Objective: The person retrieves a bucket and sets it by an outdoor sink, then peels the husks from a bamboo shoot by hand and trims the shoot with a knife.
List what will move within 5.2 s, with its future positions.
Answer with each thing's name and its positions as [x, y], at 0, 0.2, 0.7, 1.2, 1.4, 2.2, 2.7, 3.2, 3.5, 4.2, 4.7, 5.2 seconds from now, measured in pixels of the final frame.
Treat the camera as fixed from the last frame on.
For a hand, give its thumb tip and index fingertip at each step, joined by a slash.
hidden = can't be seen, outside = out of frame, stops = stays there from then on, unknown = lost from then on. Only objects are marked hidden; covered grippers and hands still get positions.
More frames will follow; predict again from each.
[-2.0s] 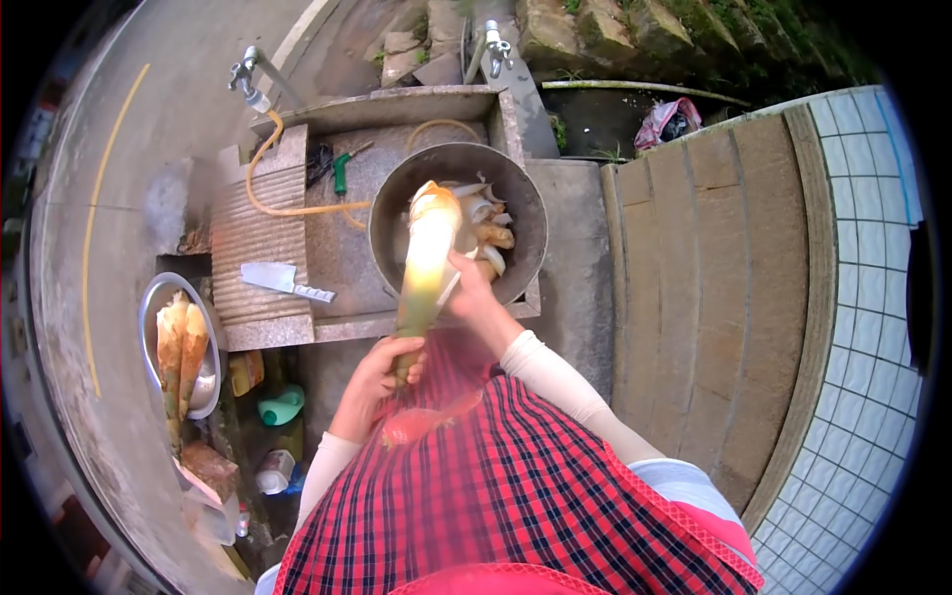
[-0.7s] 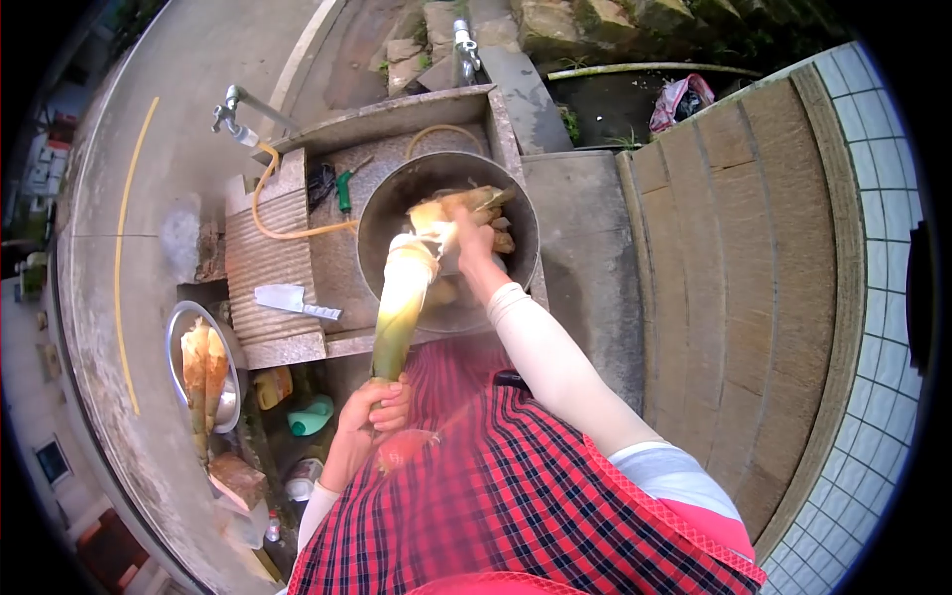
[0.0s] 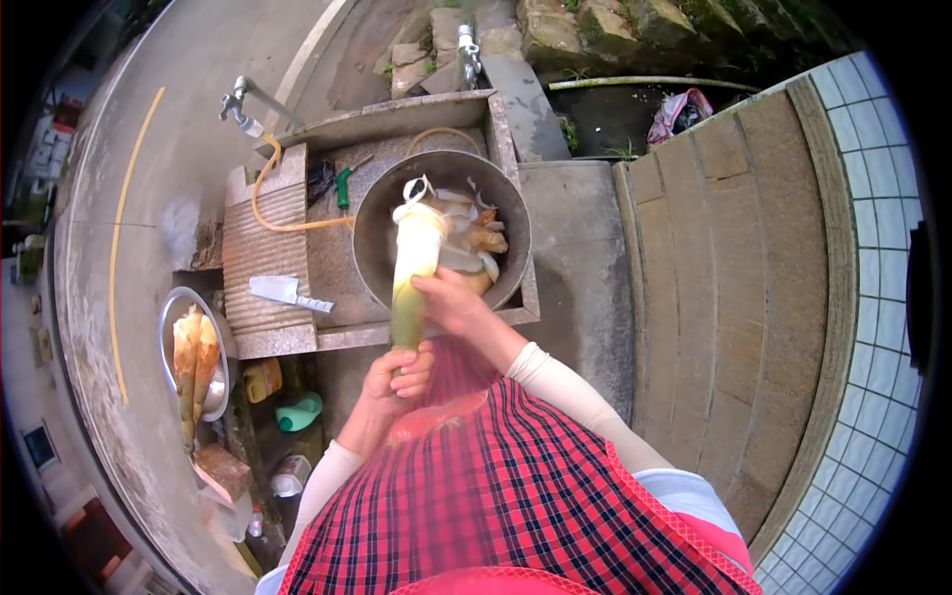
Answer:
pale tapered bamboo shoot: [414, 277] [437, 264] [419, 257] [403, 258] [400, 261] [403, 255] [414, 255] [410, 267] [390, 266] [386, 259] [411, 264] [410, 269]
left hand: [414, 353]/[425, 350] [402, 322]/[406, 309] [417, 230]/[423, 220] [407, 233]/[413, 222] [408, 236]/[411, 225] [383, 242]/[401, 223] [419, 238]/[419, 223] [395, 226]/[409, 221] [357, 231]/[381, 218] [377, 222]/[378, 215] [406, 234]/[413, 223] [420, 237]/[410, 221]
right hand: [416, 277]/[409, 268] [431, 285]/[434, 250] [431, 271]/[427, 235] [413, 264]/[409, 246] [411, 266]/[408, 253] [427, 244]/[428, 235] [432, 259]/[425, 243] [432, 247]/[442, 226] [435, 231]/[445, 203] [398, 271]/[405, 254] [429, 283]/[413, 269] [425, 286]/[420, 279]

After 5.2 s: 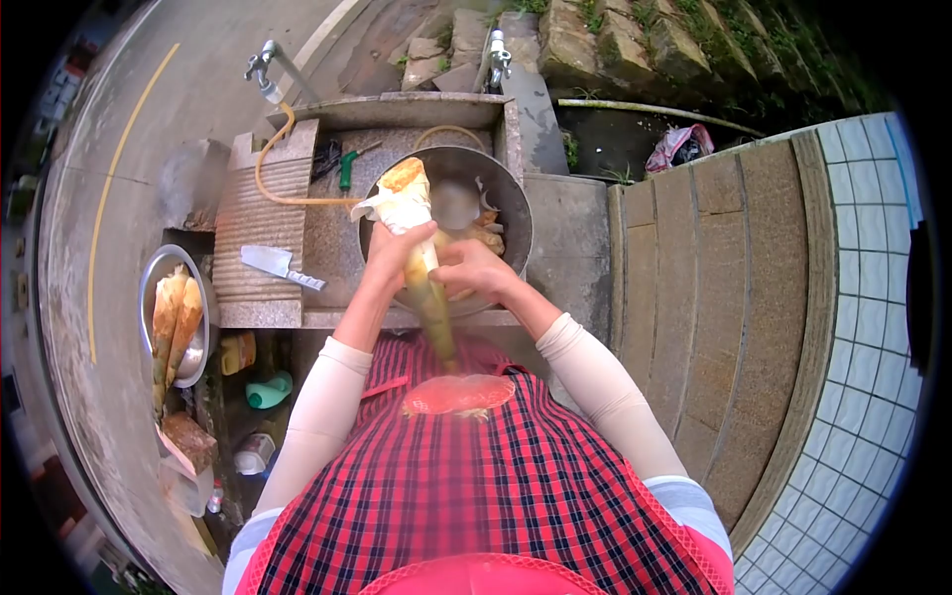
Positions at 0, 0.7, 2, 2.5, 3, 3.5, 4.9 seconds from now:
pale tapered bamboo shoot: [418, 256] [412, 252] [403, 230] [407, 243] [409, 242] [410, 217] [424, 221]
left hand: [432, 226]/[423, 210] [430, 231]/[417, 213] [399, 211]/[408, 196] [406, 227]/[410, 210] [388, 227]/[412, 207] [436, 213]/[423, 206] [410, 203]/[438, 200]
right hand: [432, 273]/[426, 267] [422, 278]/[428, 273] [431, 236]/[425, 234] [432, 247]/[432, 247] [435, 261]/[418, 252] [437, 253]/[448, 242] [460, 267]/[436, 266]

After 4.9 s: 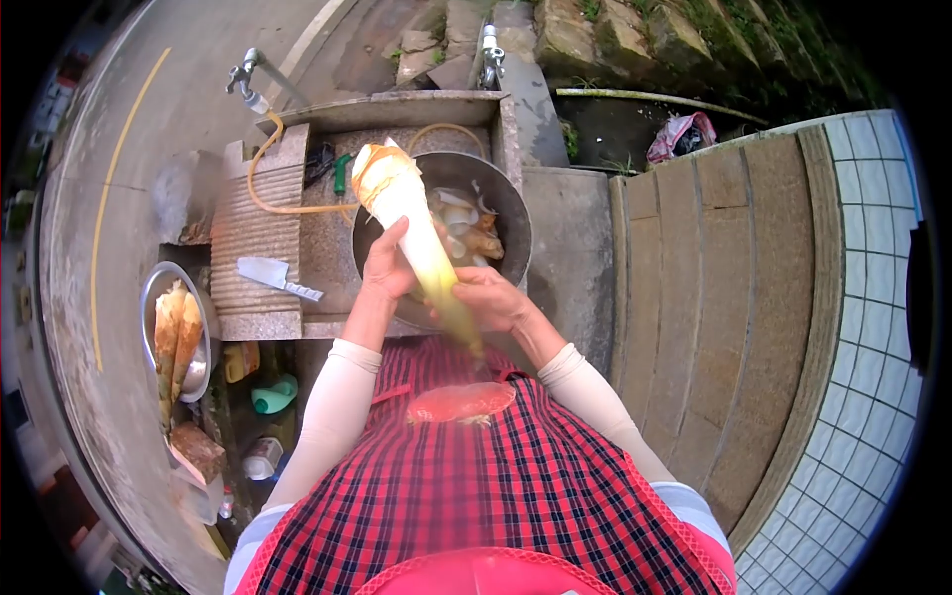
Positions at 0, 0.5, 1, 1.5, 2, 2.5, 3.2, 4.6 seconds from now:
pale tapered bamboo shoot: [416, 238] [424, 233] [431, 236] [464, 245] [425, 253] [419, 248] [418, 250] [391, 237]
left hand: [401, 219]/[431, 212] [432, 258]/[440, 240] [423, 259]/[434, 249] [437, 283]/[413, 244] [422, 225]/[422, 212] [403, 231]/[425, 223] [444, 251]/[430, 229] [403, 223]/[403, 214]
right hand: [455, 287]/[431, 284] [444, 292]/[450, 250] [457, 296]/[450, 266] [489, 303]/[481, 278] [453, 302]/[453, 281] [436, 312]/[442, 283] [437, 312]/[442, 305] [437, 282]/[433, 266]

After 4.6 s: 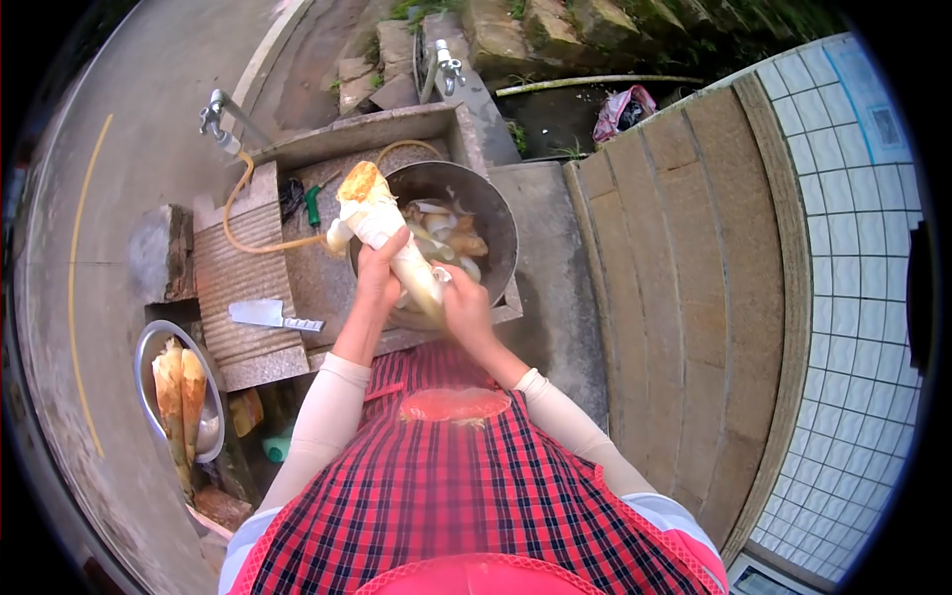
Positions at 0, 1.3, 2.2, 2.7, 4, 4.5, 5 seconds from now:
pale tapered bamboo shoot: [394, 245] [427, 249] [407, 237] [400, 225] [393, 236] [384, 241] [376, 241]
left hand: [403, 231]/[399, 224] [425, 245]/[421, 229] [438, 243]/[413, 223] [401, 199]/[391, 195] [412, 223]/[384, 214] [407, 233]/[374, 222] [386, 230]/[362, 217]
right hand: [446, 278]/[439, 265] [460, 281]/[453, 290] [459, 264]/[459, 266] [520, 284]/[508, 303] [438, 292]/[436, 282] [441, 289]/[441, 284] [437, 285]/[436, 275]

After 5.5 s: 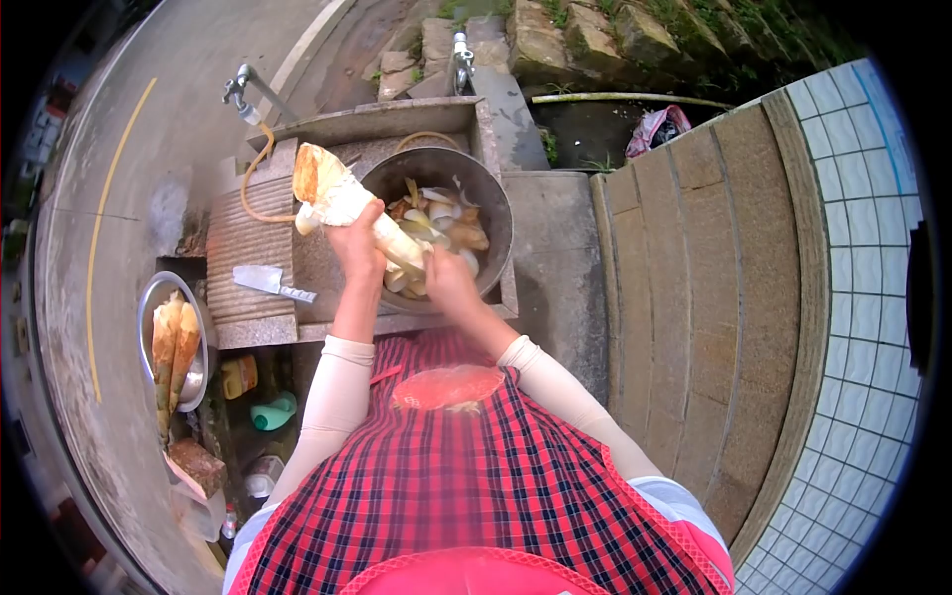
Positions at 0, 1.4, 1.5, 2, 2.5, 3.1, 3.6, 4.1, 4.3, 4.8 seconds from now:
pale tapered bamboo shoot: [361, 214] [346, 215] [343, 210] [350, 197] [355, 203] [336, 195] [335, 198] [352, 192] [359, 196] [370, 207]
left hand: [378, 205]/[348, 191] [360, 208]/[351, 194] [350, 200]/[348, 190] [364, 196]/[355, 176] [382, 211]/[364, 185] [340, 186]/[335, 168] [349, 221]/[324, 162] [367, 204]/[344, 165] [374, 204]/[359, 170] [363, 192]/[366, 184]
right hand: [426, 255]/[430, 258] [409, 241]/[420, 246] [400, 247]/[413, 252] [413, 239]/[420, 248] [418, 236]/[424, 247] [434, 237]/[423, 240] [450, 203]/[435, 192] [449, 206]/[446, 190] [449, 200]/[447, 187] [451, 201]/[463, 200]

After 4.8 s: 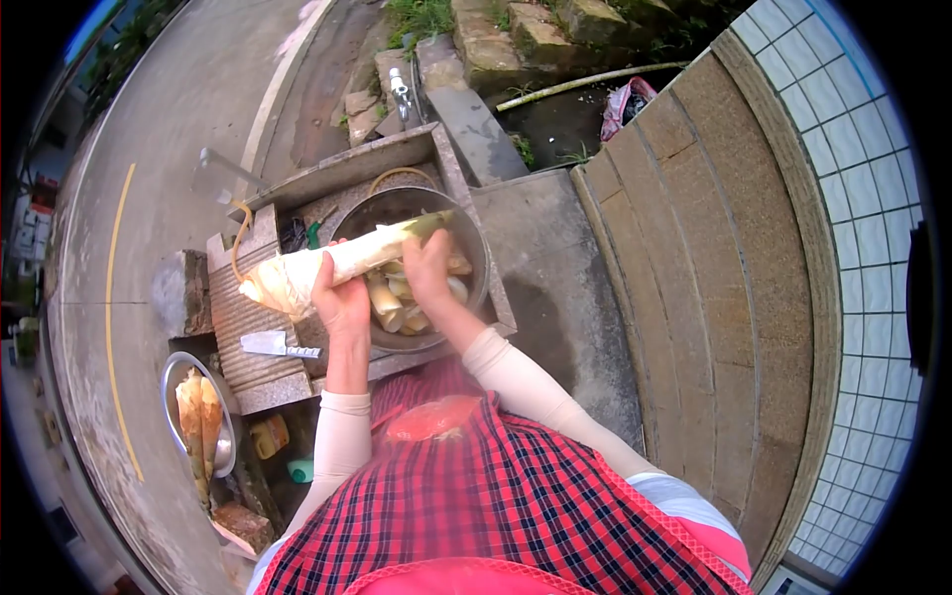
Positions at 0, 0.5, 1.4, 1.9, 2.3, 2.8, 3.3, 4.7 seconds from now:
pale tapered bamboo shoot: [336, 265] [332, 261] [332, 297] [314, 289] [313, 268] [310, 256] [323, 256] [332, 244]
left hand: [324, 254]/[328, 244] [314, 258]/[317, 243] [320, 276]/[322, 275] [309, 279]/[315, 269] [318, 260]/[328, 249] [323, 254]/[320, 241] [311, 258]/[333, 233] [345, 222]/[347, 228]
right hand: [411, 241]/[424, 236] [387, 250]/[387, 232] [425, 288]/[422, 272] [395, 295]/[390, 277] [358, 328]/[352, 327] [353, 317]/[354, 308] [367, 313]/[358, 316] [361, 302]/[373, 307]

